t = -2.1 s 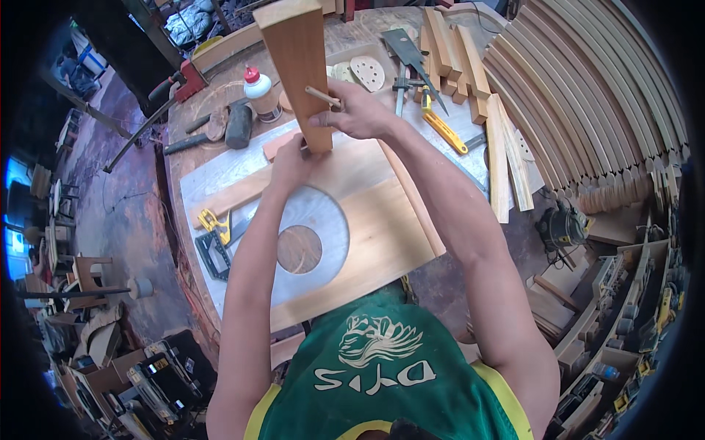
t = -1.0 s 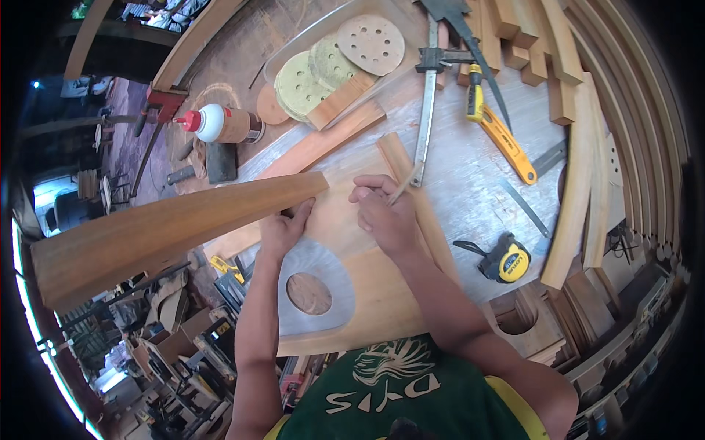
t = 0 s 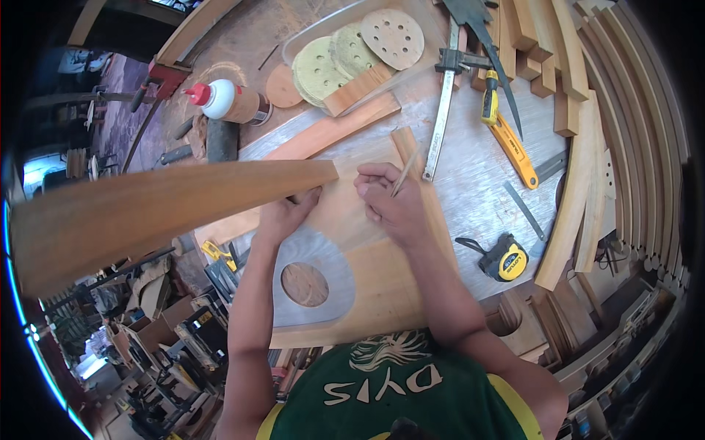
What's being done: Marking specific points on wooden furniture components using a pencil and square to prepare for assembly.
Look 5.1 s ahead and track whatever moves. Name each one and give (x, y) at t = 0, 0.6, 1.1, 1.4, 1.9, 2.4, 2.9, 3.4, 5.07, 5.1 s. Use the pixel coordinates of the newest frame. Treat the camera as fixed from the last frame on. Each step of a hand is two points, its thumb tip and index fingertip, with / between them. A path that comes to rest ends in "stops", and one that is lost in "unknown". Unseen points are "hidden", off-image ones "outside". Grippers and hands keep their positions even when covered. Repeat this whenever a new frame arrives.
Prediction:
long curved wooden leg: (176, 203) (361, 35) (375, 43) (327, 72) (200, 132) (195, 141) (195, 124) (194, 154) (293, 232) (294, 232)
wooden pencil: (403, 176) (374, 154) (376, 157) (366, 155) (369, 128) (371, 125) (372, 125) (378, 127) (408, 146) (409, 146)
left hand: (319, 186)/(310, 169) (321, 181)/(308, 150) (323, 182)/(314, 156) (323, 182)/(311, 154) (326, 180)/(318, 163) (325, 181)/(315, 161) (326, 180)/(318, 164) (326, 180)/(317, 164) (321, 197)/(318, 177) (321, 196)/(317, 177)
right hand: (362, 184)/(361, 168) (345, 173)/(344, 150) (346, 170)/(345, 152) (343, 173)/(337, 149) (356, 166)/(344, 139) (354, 153)/(342, 142) (354, 151)/(343, 138) (357, 153)/(347, 139) (381, 163)/(372, 144) (381, 163)/(373, 143)

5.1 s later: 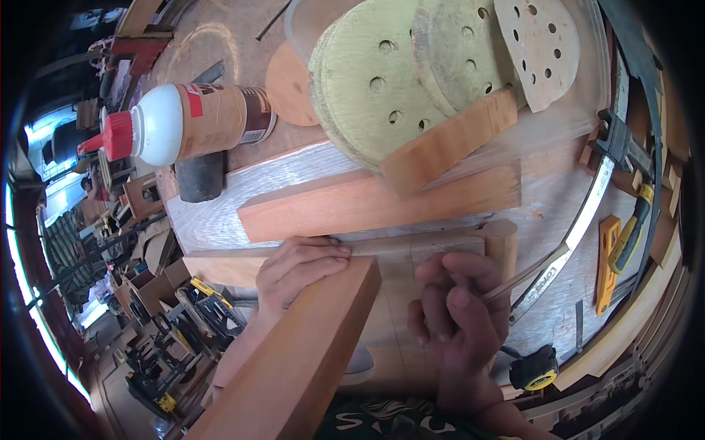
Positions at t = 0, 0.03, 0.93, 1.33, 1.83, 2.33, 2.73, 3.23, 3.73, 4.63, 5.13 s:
long curved wooden leg: (303, 352) (304, 351) (292, 353) (287, 352) (286, 352) (285, 353) (247, 380) (334, 77) (427, 24) (288, 150) (253, 144)
wooden pencil: (509, 284) (510, 284) (509, 283) (507, 283) (507, 282) (504, 284) (500, 262) (506, 198) (535, 225) (496, 238) (493, 250)
left hand: (347, 287)/(345, 258) (347, 285)/(344, 257) (342, 286)/(338, 256) (338, 287)/(335, 257) (338, 284)/(335, 255) (340, 288)/(338, 255) (337, 264)/(335, 238) (370, 240)/(357, 205) (382, 225)/(371, 190) (328, 304)/(321, 230) (331, 288)/(327, 236)
right hand: (456, 292)/(451, 250) (457, 293)/(452, 249) (461, 290)/(450, 241) (458, 291)/(451, 241) (459, 290)/(448, 240) (456, 291)/(447, 240) (449, 274)/(440, 231) (464, 196)/(454, 158) (487, 179)/(473, 166) (514, 204)/(469, 210) (528, 217)/(469, 237)

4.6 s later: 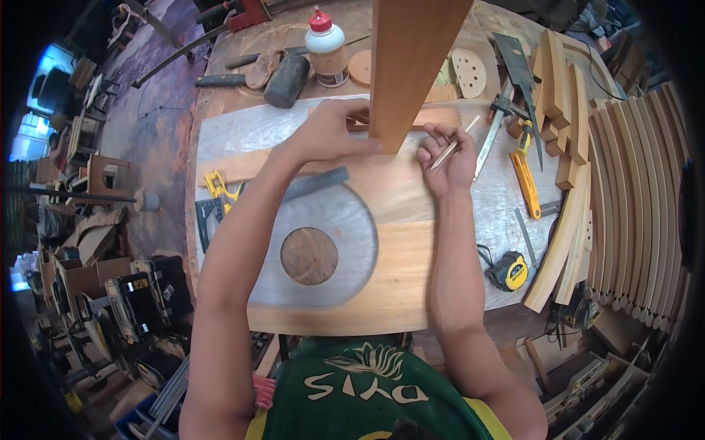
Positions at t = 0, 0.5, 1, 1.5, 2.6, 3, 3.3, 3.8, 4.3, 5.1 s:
long curved wooden leg: (410, 55) (388, 56) (382, 47) (311, 35) (301, 41) (293, 38) (289, 39) (299, 37) (293, 37) (338, 63)
wooden pencil: (454, 144) (454, 143) (430, 188) (411, 185) (446, 180) (446, 177) (445, 177) (444, 177) (443, 176) (407, 188)
left hand: (379, 143)/(381, 110) (377, 143)/(376, 121) (377, 144)/(375, 121) (373, 141)/(372, 129) (373, 154)/(372, 132) (373, 154)/(369, 134) (371, 154)/(369, 133) (375, 154)/(372, 132) (371, 153)/(369, 132) (375, 151)/(375, 131)
right hand: (460, 126)/(440, 124) (467, 127)/(443, 128) (407, 175)/(411, 168) (395, 171)/(399, 172) (445, 167)/(438, 166) (446, 164)/(437, 163) (444, 163)/(436, 162) (442, 165)/(435, 162) (441, 163)/(433, 161) (398, 172)/(399, 174)

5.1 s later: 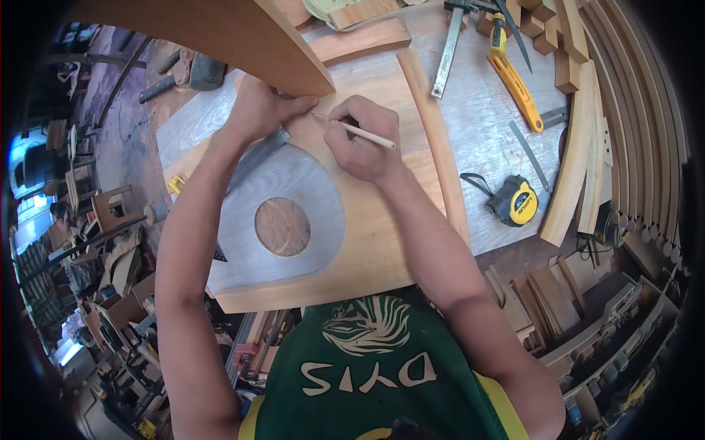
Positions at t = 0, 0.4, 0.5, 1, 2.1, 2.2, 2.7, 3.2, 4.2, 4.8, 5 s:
long curved wooden leg: (237, 27) (237, 26) (233, 27) (235, 25) (236, 11) (235, 11) (241, 14) (249, 1) outside outside outside
wooden pencil: (355, 130) (359, 129) (356, 129) (347, 128) (365, 120) (365, 120) (341, 128) (372, 114) (408, 95) (409, 89) (410, 86)
left hand: (314, 98)/(309, 77) (315, 100)/(309, 80) (314, 98)/(309, 79) (310, 89)/(302, 67) (310, 89)/(302, 65) (311, 90)/(303, 64) (312, 90)/(304, 62) (315, 88)/(309, 62) (333, 94)/(323, 69) stops
right hand: (338, 115)/(340, 116) (341, 117)/(342, 117) (340, 117)/(341, 116) (333, 118)/(332, 113) (353, 106)/(354, 105) (352, 106)/(355, 105) (327, 118)/(329, 116) (357, 105)/(358, 100) (401, 77)/(395, 85) (421, 68)/(394, 69) (425, 67)/(395, 68)

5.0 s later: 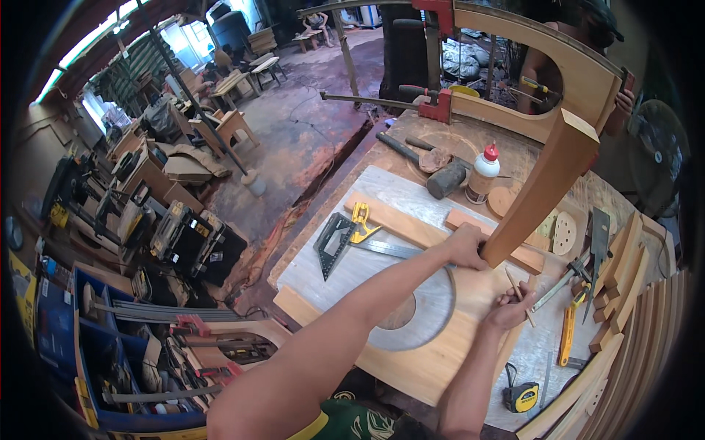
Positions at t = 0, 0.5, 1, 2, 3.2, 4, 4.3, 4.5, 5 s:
long curved wooden leg: (540, 189) (537, 196) (513, 198) (544, 186) (544, 186) (558, 198) (570, 206) (586, 217) (587, 247)
wooden pencil: (520, 297) (518, 303) (514, 295) (520, 299) (518, 296) (512, 280) (513, 281) (518, 287) (543, 296)
yellow combination square: (369, 236) (369, 236) (369, 236) (366, 252) stops
left hand: (484, 265)/(486, 249) (483, 269)/(482, 252) (484, 262)/(486, 248) (421, 300)/(435, 289) (463, 266)/(466, 238) (475, 274)/(478, 239) (476, 277)/(485, 245) (474, 280)/(487, 251) (462, 263)/(469, 239)
right hand: (536, 292)/(521, 282) (535, 297)/(519, 287) (534, 290)/(516, 278) (540, 294)/(523, 285) (525, 282)/(518, 274) (498, 263)/(523, 248) (490, 257)/(518, 250) (499, 256)/(527, 258) (538, 263)/(560, 271)

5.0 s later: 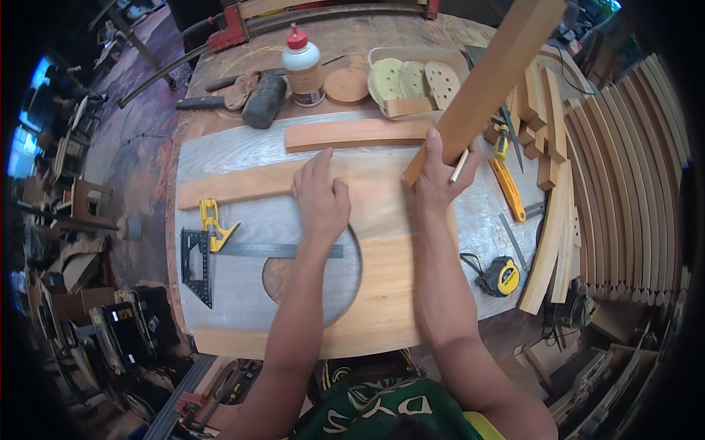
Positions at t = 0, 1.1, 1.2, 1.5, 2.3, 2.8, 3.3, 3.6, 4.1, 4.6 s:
long curved wooden leg: (485, 88) (455, 119) (459, 120) (457, 116) (461, 118) (469, 87) (462, 68) (509, 137) (513, 151) (522, 168)
wooden pencil: (459, 166) (458, 158) (458, 157) (459, 155) (470, 154) (464, 163) (435, 191) hidden hidden hidden
left hand: (336, 179)/(328, 148) (349, 182)/(335, 156) (356, 182)/(342, 157) unknown
right hand: (431, 131)/(465, 128) (427, 141)/(458, 129) (432, 140)/(462, 131) (434, 141)/(462, 129) (443, 136)/(467, 130) (442, 143)/(472, 130) (413, 169)/(445, 139) (453, 167)/(456, 131) (458, 168)/(457, 127) (478, 185)/(459, 147)

